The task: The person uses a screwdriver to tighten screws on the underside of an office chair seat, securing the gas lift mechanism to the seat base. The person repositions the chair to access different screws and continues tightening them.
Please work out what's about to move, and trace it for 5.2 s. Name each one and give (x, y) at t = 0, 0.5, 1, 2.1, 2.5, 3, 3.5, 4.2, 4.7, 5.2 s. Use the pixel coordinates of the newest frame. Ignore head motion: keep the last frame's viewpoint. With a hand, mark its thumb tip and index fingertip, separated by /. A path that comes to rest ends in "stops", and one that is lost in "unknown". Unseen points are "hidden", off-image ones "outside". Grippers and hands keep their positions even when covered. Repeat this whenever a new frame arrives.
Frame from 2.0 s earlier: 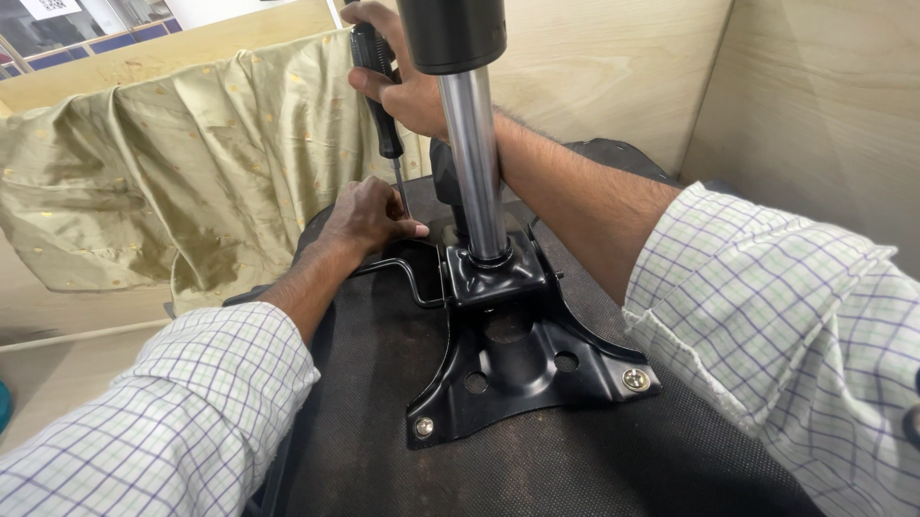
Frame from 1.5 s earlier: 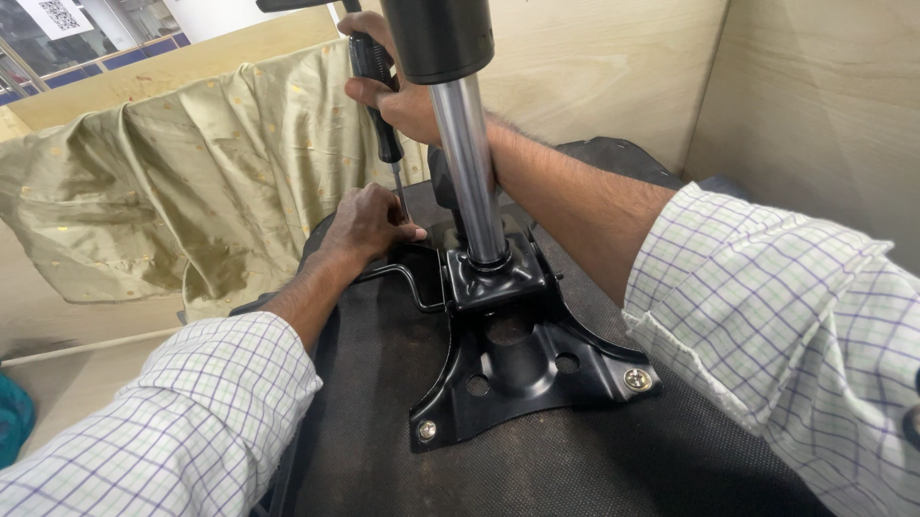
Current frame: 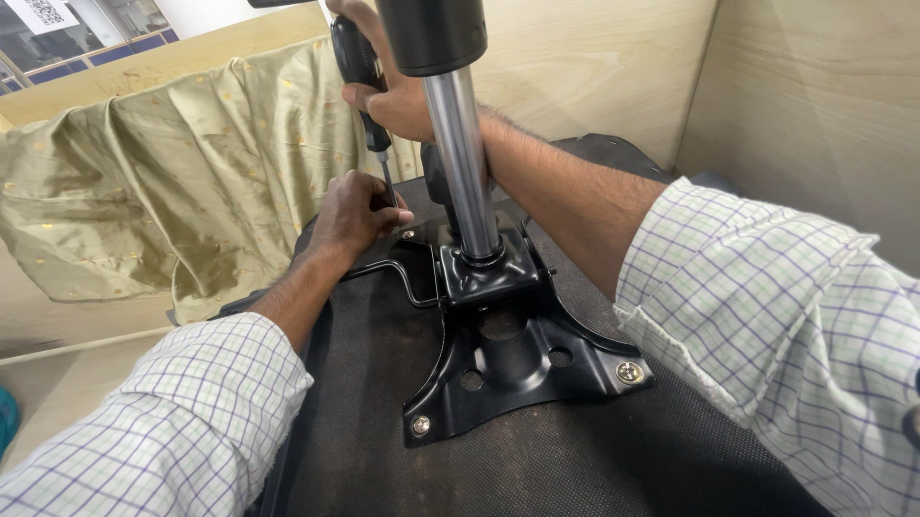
black-handled screwdriver: (372, 122) (369, 132) (366, 131) (369, 131) (372, 133) (374, 117) (370, 110) (495, 79) (596, 89) outside
left hand: (408, 217)/(399, 217) (418, 224)/(404, 224) (414, 226)/(402, 225) (414, 228)/(399, 228) (414, 230)/(399, 229) (401, 219)/(390, 215) (207, 232)/(205, 220) (200, 444)/(122, 392) outside/(221, 499) outside/(263, 464)
right hand: (344, 89)/(331, 4) (333, 99)/(323, 19) (333, 101)/(326, 24) (344, 102)/(338, 25) (344, 101)/(347, 25) (351, 79)/(364, 14) (359, 55)/(372, 69) (532, 47)/(599, 42) (681, 51)/(721, 56) outside/(78, 337)

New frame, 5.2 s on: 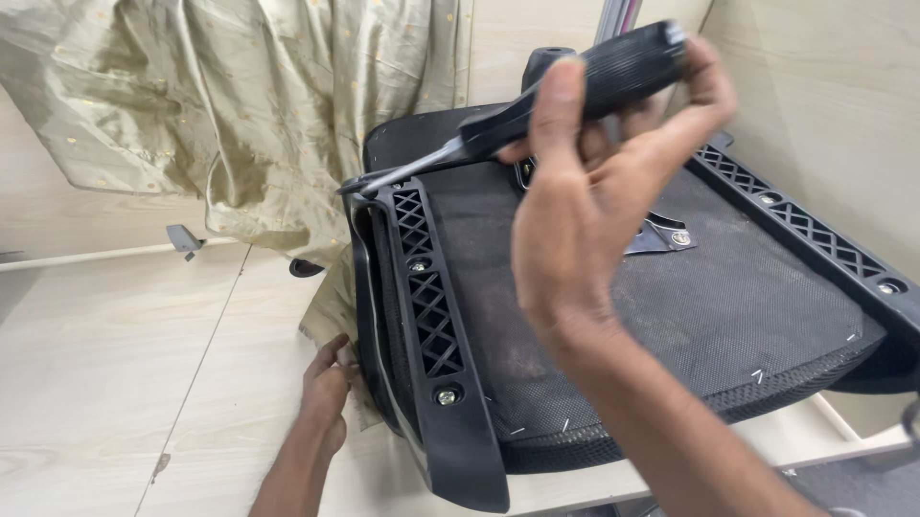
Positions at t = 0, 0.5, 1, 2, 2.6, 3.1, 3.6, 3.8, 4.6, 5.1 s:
black-handled screwdriver: (517, 122) (372, 243) (367, 246) (439, 223) (739, 120) (829, 128) (809, 120) (810, 118) (675, 134) (647, 138)
silver screw: hidden hidden hidden hidden hidden (737, 90) (687, 101) (672, 104) (630, 114) (604, 131)
left hand: (352, 375)/(343, 338) (377, 380)/(370, 332) (338, 394)/(316, 385) (323, 385)/(309, 400) (258, 207)/(247, 210) (713, 54)/(699, 71) (713, 53)/(721, 66) (731, 56)/(733, 74) (576, 60)/(574, 55) (539, 63)/(552, 82)
right hand: (574, 71)/(664, 52) (357, 249)/(408, 198) (358, 248)/(404, 192) (440, 194)/(489, 131) (724, 26)/(750, 3) (766, 66)/(751, 77) (763, 63)/(730, 83) (762, 58)/(742, 83) (638, 97)/(642, 91) (605, 116)/(609, 109)

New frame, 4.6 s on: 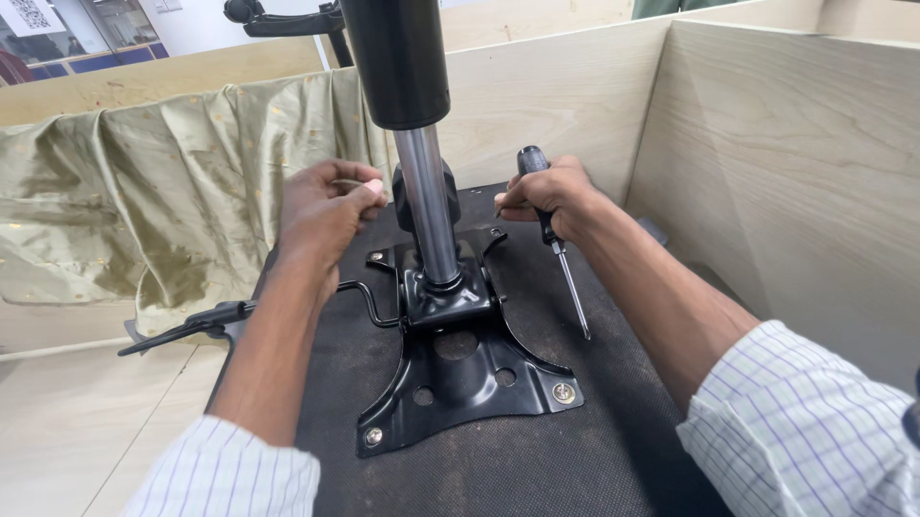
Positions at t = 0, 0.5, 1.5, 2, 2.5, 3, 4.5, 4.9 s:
black-handled screwdriver: (551, 233) (541, 230) (502, 206) (497, 211) (500, 212) (528, 219) (501, 205) (556, 172)
left hand: (378, 185)/(380, 179) (395, 171)/(415, 187) (393, 210)/(412, 209) (398, 207)/(418, 216) (399, 209)/(417, 222) (393, 207)/(410, 217) (390, 210)/(411, 215) (395, 200)/(415, 214)
right hand: (502, 197)/(509, 190) (491, 210)/(497, 201) (492, 222)/(497, 211) (492, 224)/(490, 208) (491, 225)/(494, 205) (505, 224)/(510, 206) (469, 225)/(494, 208) (514, 145)/(544, 108)

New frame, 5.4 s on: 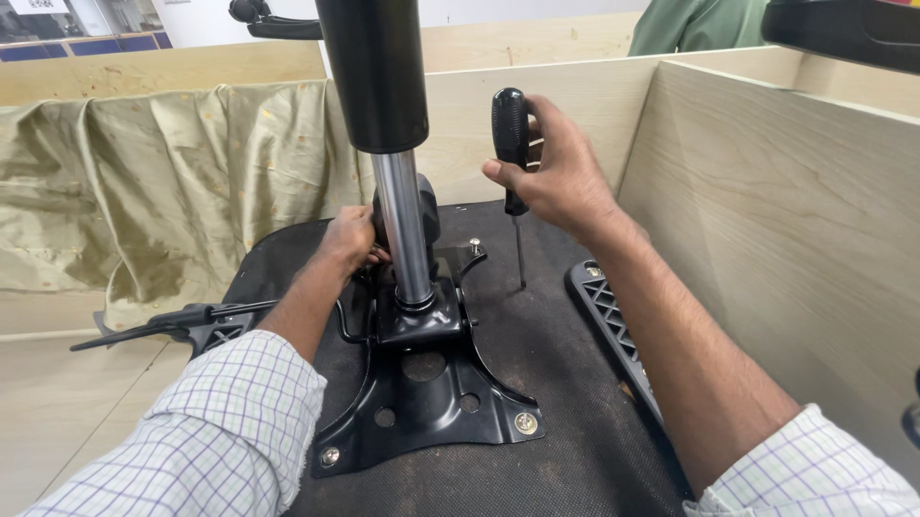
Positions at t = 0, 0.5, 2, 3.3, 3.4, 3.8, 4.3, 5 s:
black-handled screwdriver: (515, 187) (517, 175) (469, 149) (457, 156) (455, 156) (476, 151) (461, 152) (480, 149)
left hand: (376, 196)/(396, 225) (357, 157)/(421, 202) (400, 170)/(451, 220) (401, 169)/(449, 222) (405, 171)/(449, 222) (406, 178)/(451, 221) stops
right hand: (485, 164)/(517, 105) (502, 186)/(523, 144) (444, 161)/(471, 139) (431, 171)/(463, 157) (427, 172)/(460, 158) (462, 152)/(473, 161) (452, 164)/(467, 143) (458, 138)/(483, 135)

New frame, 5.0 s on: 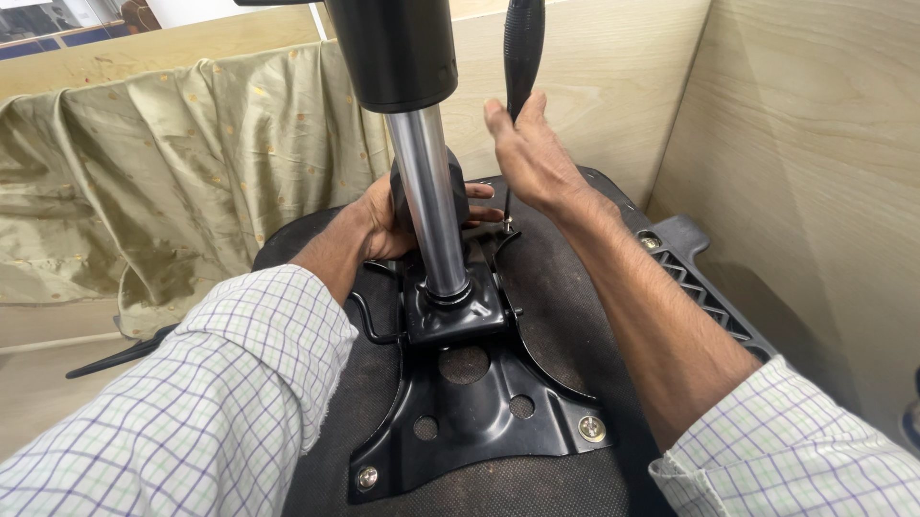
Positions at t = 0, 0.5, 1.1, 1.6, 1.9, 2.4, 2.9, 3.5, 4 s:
black-handled screwdriver: (516, 101) (491, 113) (516, 106) (497, 110) (501, 111) (508, 112) (521, 107) (499, 110) (504, 109)
right hand: (491, 90)/(518, 84) (476, 130)/(496, 106) (492, 104)/(524, 82) (479, 120)/(493, 101) (477, 137)/(518, 44) (481, 128)/(538, 21) (508, 103)/(522, 91) (471, 130)/(501, 112) (490, 122)/(500, 125)

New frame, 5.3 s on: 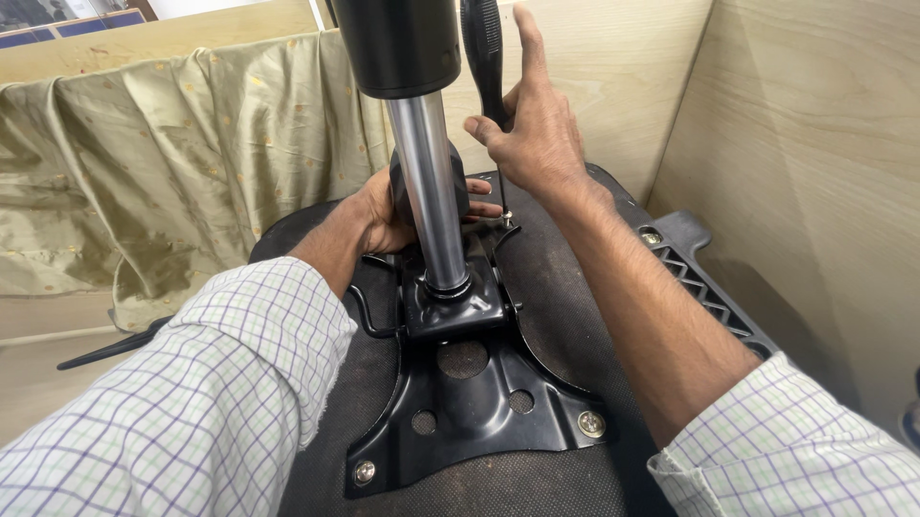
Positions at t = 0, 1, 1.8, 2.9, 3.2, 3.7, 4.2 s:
black-handled screwdriver: (493, 103) (522, 94) (511, 87) (508, 95) (503, 99) (509, 97) (522, 93)
left hand: (430, 141)/(485, 187) (425, 143)/(472, 185) (428, 149)/(438, 164) (413, 140)/(431, 175) (415, 140)/(430, 175) (423, 139)/(409, 141) (496, 166)/(467, 143)
right hand: (473, 122)/(528, 9) (498, 114)/outside (498, 67)/outside (503, 34)/outside (469, 50)/outside (491, 17)/outside (510, 9)/outside

